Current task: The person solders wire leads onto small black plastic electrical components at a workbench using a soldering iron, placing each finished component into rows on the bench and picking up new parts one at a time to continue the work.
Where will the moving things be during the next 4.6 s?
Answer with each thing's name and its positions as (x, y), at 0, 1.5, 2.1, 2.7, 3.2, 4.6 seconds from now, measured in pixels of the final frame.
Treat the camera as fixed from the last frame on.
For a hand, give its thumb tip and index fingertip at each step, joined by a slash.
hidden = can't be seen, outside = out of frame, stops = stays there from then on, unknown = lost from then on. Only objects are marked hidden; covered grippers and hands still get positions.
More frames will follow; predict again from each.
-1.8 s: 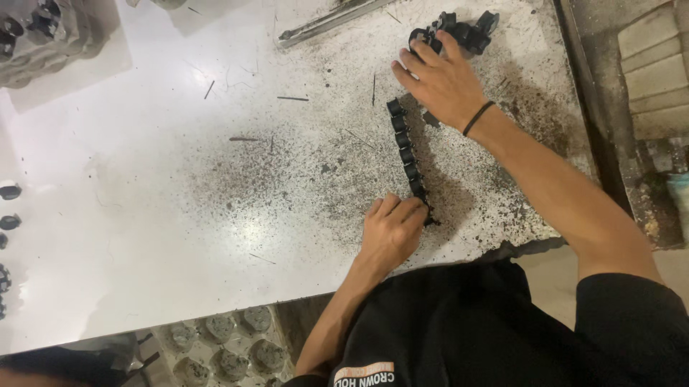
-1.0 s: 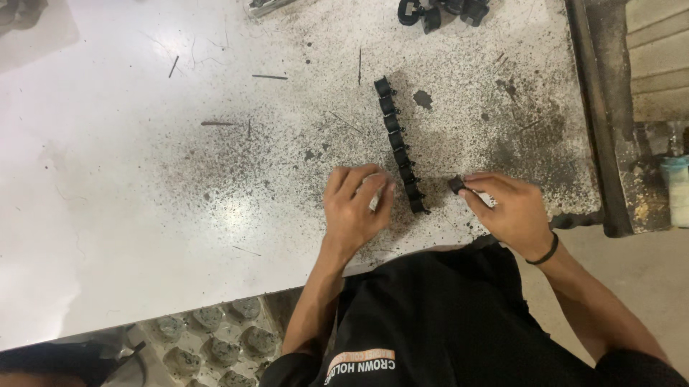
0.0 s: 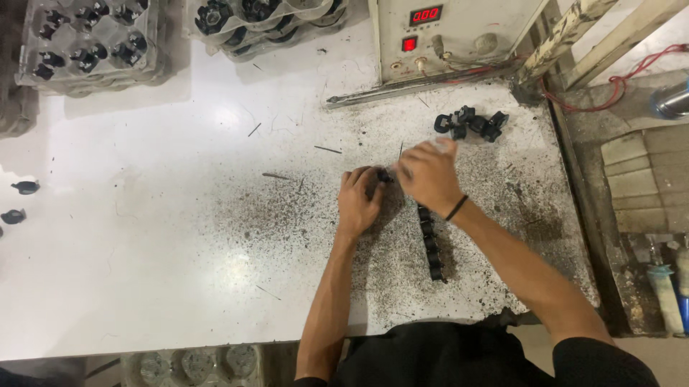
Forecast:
small black coil bobbin: hidden (448, 171) (391, 203) stops
small black coil bobbin: hidden (465, 115) (465, 115) (446, 152) (431, 203) (391, 216)
small black coil bobbin: hidden (469, 130) (469, 130) (469, 130) (469, 130) (451, 200)
left hand: (380, 185)/(379, 169) (388, 199)/(393, 166) (387, 194)/(394, 170) (389, 214)/(394, 165) (388, 211)/(393, 168) (386, 219)/(384, 188)
right hand: (397, 164)/(401, 163) (465, 180)/(457, 166) (392, 213)/(402, 215) (443, 158)/(446, 146) (435, 208)/(442, 208) (453, 204)/(456, 206)

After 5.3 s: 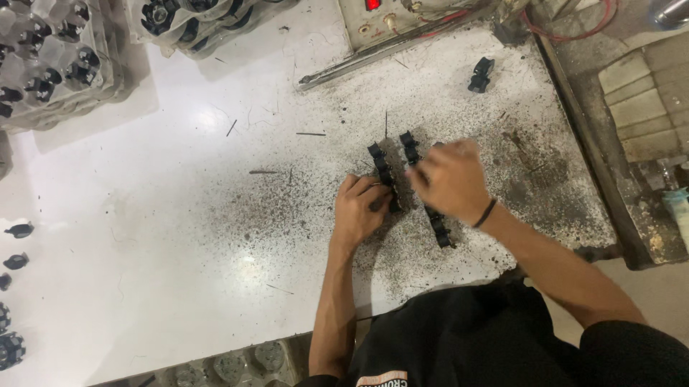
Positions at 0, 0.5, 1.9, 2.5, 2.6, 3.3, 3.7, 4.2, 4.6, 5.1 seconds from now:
small black coil bobbin: (478, 83) (467, 135) (402, 219) stops
small black coil bobbin: (483, 67) (483, 67) (416, 238) (404, 234) (403, 233) (410, 246) (407, 242) stops
soldering iron with blue taped handle: hidden hidden hidden hidden hidden hidden outside outside outside (557, 257)
thin solder wire: hidden hidden hidden hidden hidden hidden hidden (463, 294) (464, 287) (528, 285)
left hand: (387, 196)/(386, 189) (395, 213)/(395, 204) (400, 228)/(399, 219) (399, 228)/(399, 222) (397, 231)/(397, 225) (405, 240)/(403, 235) (385, 254)/(393, 246) (461, 285)/(469, 288) (460, 284)/(468, 287) (530, 285)/(538, 282)
right hand: (411, 170)/(425, 169) (458, 145)/(470, 135) (429, 242)/(426, 232) (430, 244)/(434, 238) (444, 245)/(448, 235) (413, 258)/(421, 256) (532, 215)/(535, 220) (627, 220)/(646, 216) (670, 240)/outside (542, 278)/(565, 266)

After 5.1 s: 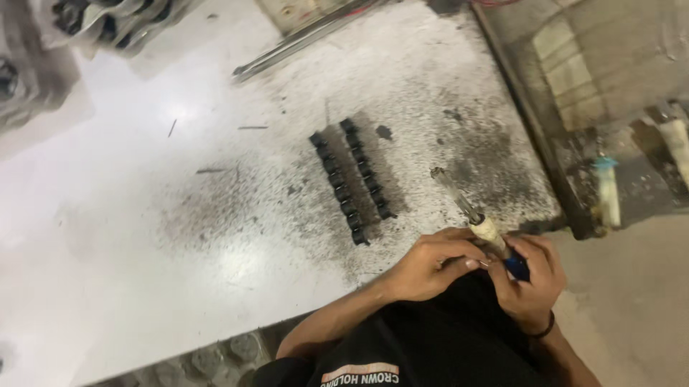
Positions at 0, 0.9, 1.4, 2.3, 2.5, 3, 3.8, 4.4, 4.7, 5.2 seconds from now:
soldering iron with blue taped handle: (490, 234) (462, 240) (419, 273) (437, 256) (430, 255) (395, 256) (409, 236) (404, 225) (405, 221) (367, 234)
thin solder wire: (474, 261) (371, 238) (379, 242) (359, 243) (373, 223) (385, 224) (374, 210) (364, 204) (365, 192) (372, 191)
left hand: (475, 261)/(483, 258) (362, 251)/(372, 238) (374, 254)/(373, 241) (349, 254)/(352, 235) (357, 241)/(362, 221) (375, 237)/(378, 221) (360, 220)/(366, 208) (357, 214)/(356, 203) (351, 204)/(355, 190) (366, 204)/(365, 192)
right hand: (493, 252)/(512, 238) (508, 248)/(496, 229) (465, 286)/(470, 268) (481, 261)/(487, 245) (475, 260)/(482, 245) (449, 263)/(454, 246) (455, 237)/(463, 222) (454, 224)/(458, 208) (453, 219)/(459, 202) (422, 229)/(427, 211)

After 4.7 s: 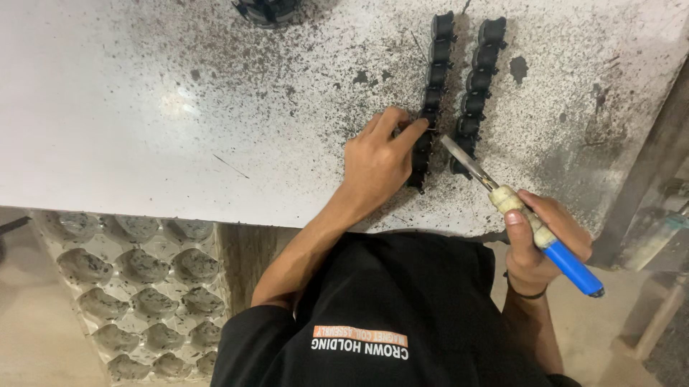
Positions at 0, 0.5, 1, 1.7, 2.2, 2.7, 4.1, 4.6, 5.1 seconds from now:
soldering iron with blue taped handle: (516, 211) (492, 214) (520, 189) (494, 187) (523, 166) (514, 159) (527, 130) (544, 107) (540, 99)
thin solder wire: (432, 129) (439, 131) (433, 98) (440, 103) (441, 75) (449, 85) (448, 62) (447, 33) (455, 38)
left hand: (404, 133)/(424, 120) (420, 142)/(431, 128) (406, 110)/(424, 93) (429, 119)/(432, 108) (411, 81)/(433, 65) (427, 96)/(437, 85) (429, 72)/(436, 66) (422, 47)/(440, 29) (433, 49)/(442, 40)
right hand: (515, 211)/(527, 195) (486, 209)/(503, 194) (518, 188)/(530, 173) (489, 187)/(506, 170) (522, 166)/(534, 151) (505, 155)/(522, 139) (523, 129)/(541, 110) (540, 108)/(557, 86) (532, 99)/(549, 76)

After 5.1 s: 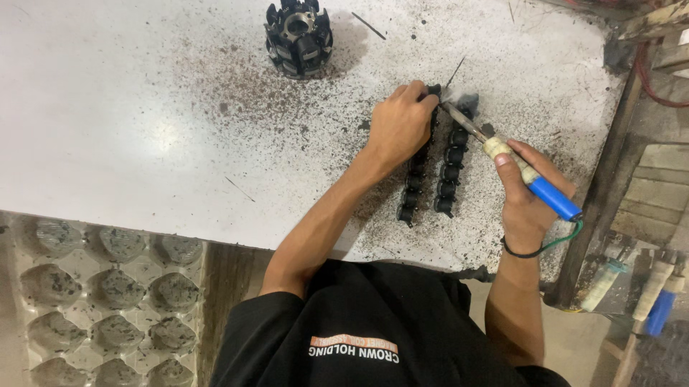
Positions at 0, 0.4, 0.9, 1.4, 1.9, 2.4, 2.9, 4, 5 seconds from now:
soldering iron with blue taped handle: (506, 157) (520, 160) (539, 176) (534, 174) (532, 170) (538, 185) (533, 186) (530, 168) (526, 192)
thin solder wire: (439, 103) (435, 95) (468, 98) (468, 112) (472, 111) (450, 99) (459, 116) (465, 108) (461, 129)
left hand: (421, 109)/(429, 103) (428, 101)/(428, 102) (445, 99)/(463, 89) (448, 119)/(457, 114) (453, 117)/(461, 112) (438, 113)/(445, 103) (441, 120)/(450, 112) (454, 107)/(454, 107) (443, 130)/(451, 126)
right hand: (500, 156)/(512, 140) (518, 159)/(530, 145) (540, 175)/(549, 163) (532, 173)/(544, 160) (529, 171)/(543, 156) (538, 184)/(549, 173) (532, 188)/(544, 174) (528, 167)/(539, 155) (525, 190)/(534, 180)

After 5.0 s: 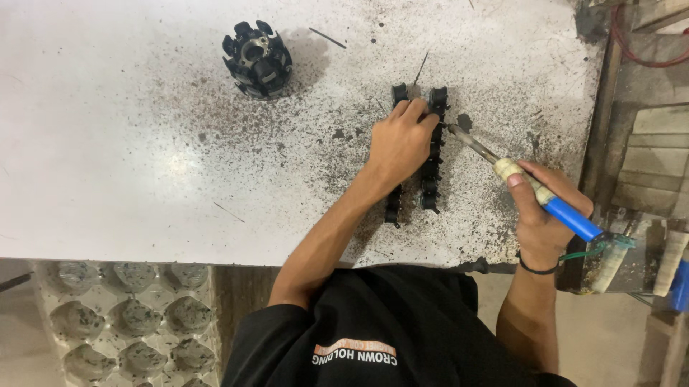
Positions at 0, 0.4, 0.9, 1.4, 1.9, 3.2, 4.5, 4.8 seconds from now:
soldering iron with blue taped handle: (516, 176) (509, 171) (517, 193) (509, 195) (518, 195) (514, 230) (508, 257) (503, 255)
thin solder wire: (442, 123) (445, 126) (430, 130) (440, 144) (427, 138) (423, 162) (431, 191) (432, 194)
left hand: (424, 126)/(433, 120) (430, 131)/(435, 126) (411, 140)/(422, 126) (423, 151)/(433, 143) (415, 143)/(422, 135) (399, 176)/(414, 161) (407, 201)/(424, 183) (414, 200)/(427, 189)
right hand: (515, 175)/(523, 163) (505, 169)/(516, 159) (516, 191)/(524, 181) (503, 192)/(515, 182) (517, 196)/(525, 183) (512, 228)/(519, 218) (505, 257)/(514, 246) (499, 253)/(510, 240)

